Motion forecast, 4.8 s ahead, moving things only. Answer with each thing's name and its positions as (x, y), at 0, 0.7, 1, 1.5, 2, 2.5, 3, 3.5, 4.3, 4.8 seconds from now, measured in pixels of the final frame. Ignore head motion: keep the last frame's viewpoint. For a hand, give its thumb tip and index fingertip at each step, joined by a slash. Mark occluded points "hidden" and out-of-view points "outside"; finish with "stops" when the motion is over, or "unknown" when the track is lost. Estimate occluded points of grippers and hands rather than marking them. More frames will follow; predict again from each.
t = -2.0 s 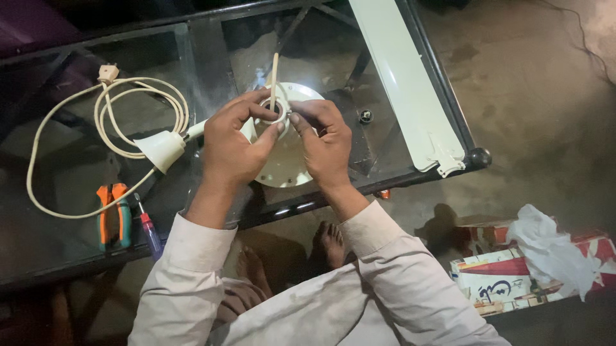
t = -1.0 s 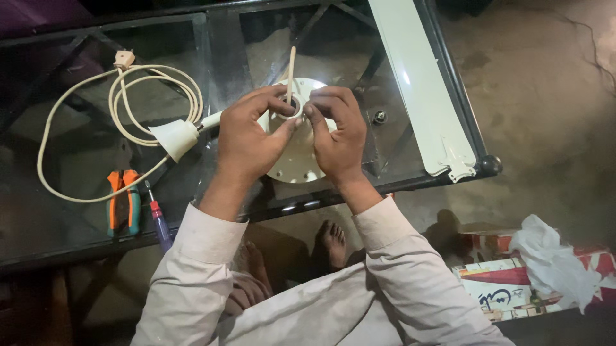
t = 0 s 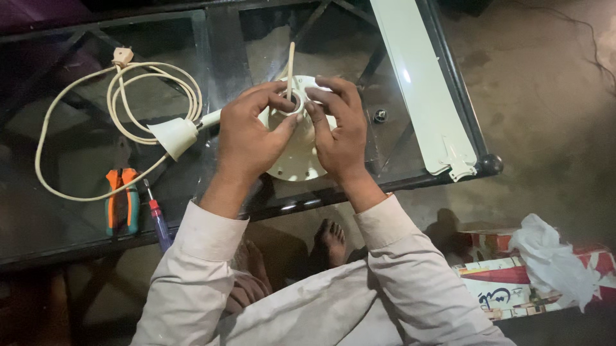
white fan motor housing: (296, 136) (298, 137) (298, 137) (301, 136) (300, 135) (302, 136) (300, 137) (299, 137) (300, 138) (288, 151)
left hand: (296, 117)/(291, 107) (299, 116)/(291, 107) (298, 114)/(293, 107) (294, 110)/(292, 104) (299, 108)/(297, 102) (297, 108)/(294, 103) (296, 107)/(295, 101) (296, 108)/(295, 102) (296, 106)/(297, 91) (182, 177)/(170, 175)
right hand: (308, 104)/(308, 94) (311, 103)/(309, 94) (313, 107)/(312, 93) (312, 106)/(311, 94) (315, 99)/(314, 94) (316, 105)/(313, 95) (316, 107)/(316, 97) (317, 109)/(317, 95) (321, 109)/(321, 95) (320, 131)/(345, 102)

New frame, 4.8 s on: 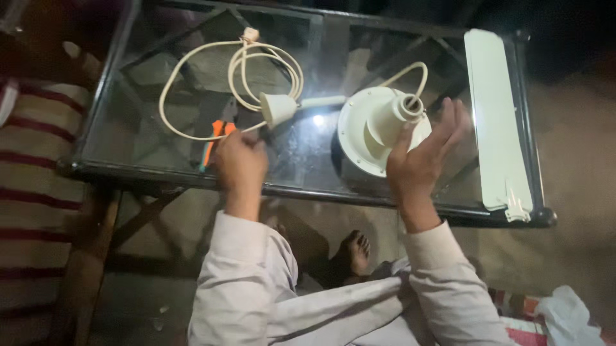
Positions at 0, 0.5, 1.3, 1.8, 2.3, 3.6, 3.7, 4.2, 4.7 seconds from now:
white fan motor housing: (381, 130) (381, 130) (399, 130) (407, 128) (419, 121) (413, 119) stops
purple and red screwdriver: (249, 154) (244, 152) (477, 145) (491, 145) (479, 139) (454, 141) (456, 140) (452, 138) (473, 135)
left hand: (262, 139)/(252, 135) (247, 157)/(243, 156) (425, 111)/(401, 80) (406, 107)/(412, 76) (410, 117)/(421, 78) stops
right hand: (411, 124)/(446, 103) (252, 188)/(240, 152) (443, 146)/(453, 128) (440, 147)/(449, 126) (425, 154)/(438, 130) (417, 149)/(434, 143) (410, 153)/(434, 148) (433, 141)/(432, 139) (431, 146)/(443, 132)

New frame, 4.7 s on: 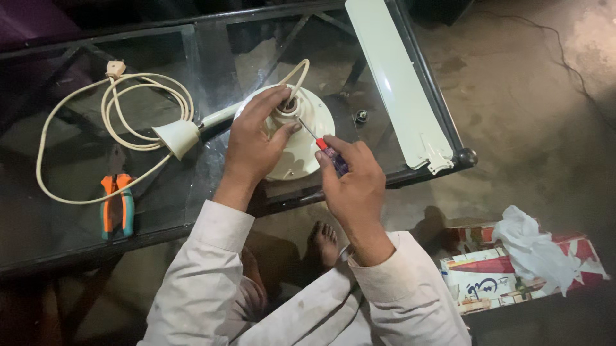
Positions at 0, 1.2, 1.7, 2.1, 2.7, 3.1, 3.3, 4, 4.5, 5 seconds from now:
purple and red screwdriver: (325, 148) (324, 149) (321, 149) (322, 147) (321, 148) (320, 148) (321, 148) (353, 148) (354, 148) (331, 168)
left hand: (296, 128)/(289, 88) (297, 127)/(288, 89) (298, 127)/(289, 89) (295, 126)/(288, 88) (295, 126)/(288, 89) (297, 126)/(289, 89) (298, 126)/(289, 88) (298, 123)/(277, 84) (270, 124)/(249, 87) (177, 161)/(168, 152)
right hand: (320, 154)/(328, 137) (317, 156)/(325, 140) (316, 156)/(324, 140) (317, 150)/(325, 139) (314, 157)/(327, 146) (323, 146)/(316, 145) (325, 145)/(320, 143) (349, 153)/(357, 143) (348, 151)/(366, 131) (324, 144)/(340, 114)

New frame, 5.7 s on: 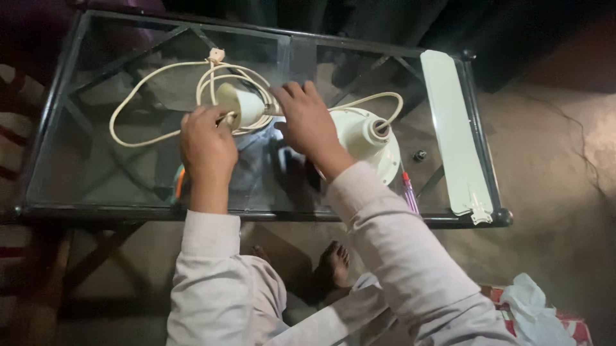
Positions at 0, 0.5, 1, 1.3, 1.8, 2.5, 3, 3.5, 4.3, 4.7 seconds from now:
white downrod with canopy cup: (256, 108) (255, 51) (350, 8) (415, 23) (421, 63) (426, 67) (432, 73) (423, 75) (420, 75) (425, 82)
coiled white power cord with plug: (221, 96) (220, 98) (236, 102) (235, 100) (239, 103) (243, 96) (259, 96) (245, 101) (235, 98) (245, 94)
left hand: (226, 122)/(225, 113) (199, 85)/(191, 62) (124, 88)/(116, 67) (87, 88)/(78, 69) (55, 148)/(67, 157) (70, 114)/(77, 97) (170, 88)/(174, 58) (219, 147)/(218, 119) (193, 104)/(183, 105) (228, 127)/(192, 115)
right hand: (279, 127)/(271, 93) (271, 77)/(274, 52) (372, 24)/outside (404, 48)/(422, 18) (390, 90)/(409, 69) (387, 97)/(402, 83) (394, 114)/(406, 94) (389, 113)/(407, 97) (388, 112)/(405, 97) (392, 125)/(409, 101)

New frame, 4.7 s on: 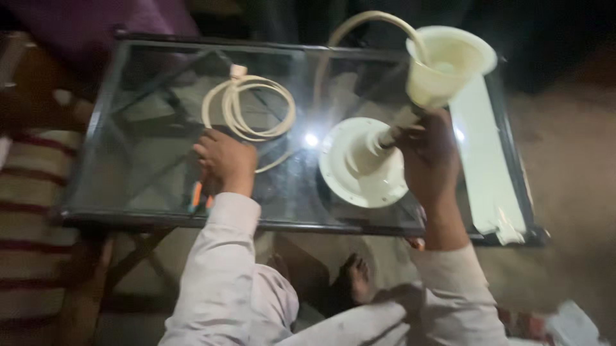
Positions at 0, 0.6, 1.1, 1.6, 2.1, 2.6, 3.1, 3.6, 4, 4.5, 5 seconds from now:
white downrod with canopy cup: (430, 91) (431, 89) (417, 92) (410, 94) (405, 94) (401, 97) (402, 95) (408, 97) (414, 96) (413, 97) (409, 98)
coiled white power cord with plug: (252, 110) (246, 114) (244, 125) (251, 131) (253, 125) (316, 107) (329, 122) stops
left hand: (239, 141)/(204, 131) (251, 184)/(254, 142) (259, 158)/(256, 151) (276, 172)/(265, 163) (268, 151)/(259, 147) (321, 98)/(311, 104) (376, 161)/(353, 119) (383, 158)/(359, 123) (381, 160)/(360, 121) (379, 162)/(359, 121) (362, 158)/(359, 123)
right hand: (395, 137)/(412, 112) (393, 131)/(408, 118) (388, 132)/(401, 119) (390, 133)/(404, 117) (390, 133)/(402, 121) (382, 136)/(395, 118) (382, 134)/(393, 111) (375, 128)/(392, 108) (378, 133)/(389, 116) (378, 135)/(385, 112) (371, 139)/(385, 109)

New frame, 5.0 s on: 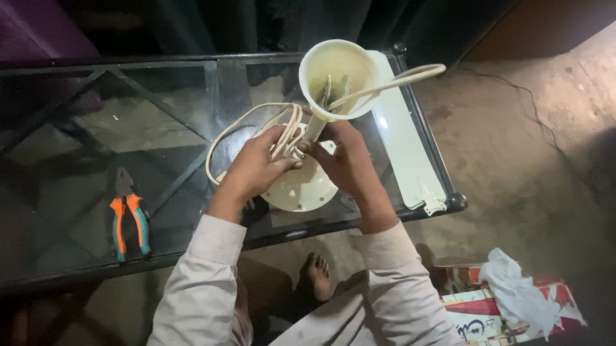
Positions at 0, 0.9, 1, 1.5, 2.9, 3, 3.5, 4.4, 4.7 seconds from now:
white downrod with canopy cup: (330, 103) (332, 99) (330, 98) (325, 97) (318, 102) (316, 100) (329, 106) (316, 109) (311, 106)
coiled white power cord with plug: (258, 137) (260, 137) (258, 137) (280, 102) (346, 122) (337, 129) (335, 136) stops
left hand: (300, 166)/(291, 132) (305, 166)/(296, 132) (304, 165)/(295, 132) (277, 111)/(276, 101) (332, 133)/(310, 117) (331, 133)/(311, 117) (321, 140)/(316, 109) (326, 136)/(314, 112) (319, 138)/(316, 112)
right hand: (302, 147)/(310, 116) (305, 141)/(318, 119) (302, 143)/(317, 117) (326, 140)/(328, 118) (321, 160)/(324, 135) (315, 164)/(315, 139) (309, 163)/(309, 146) (304, 160)/(308, 144) (303, 161)/(309, 144)

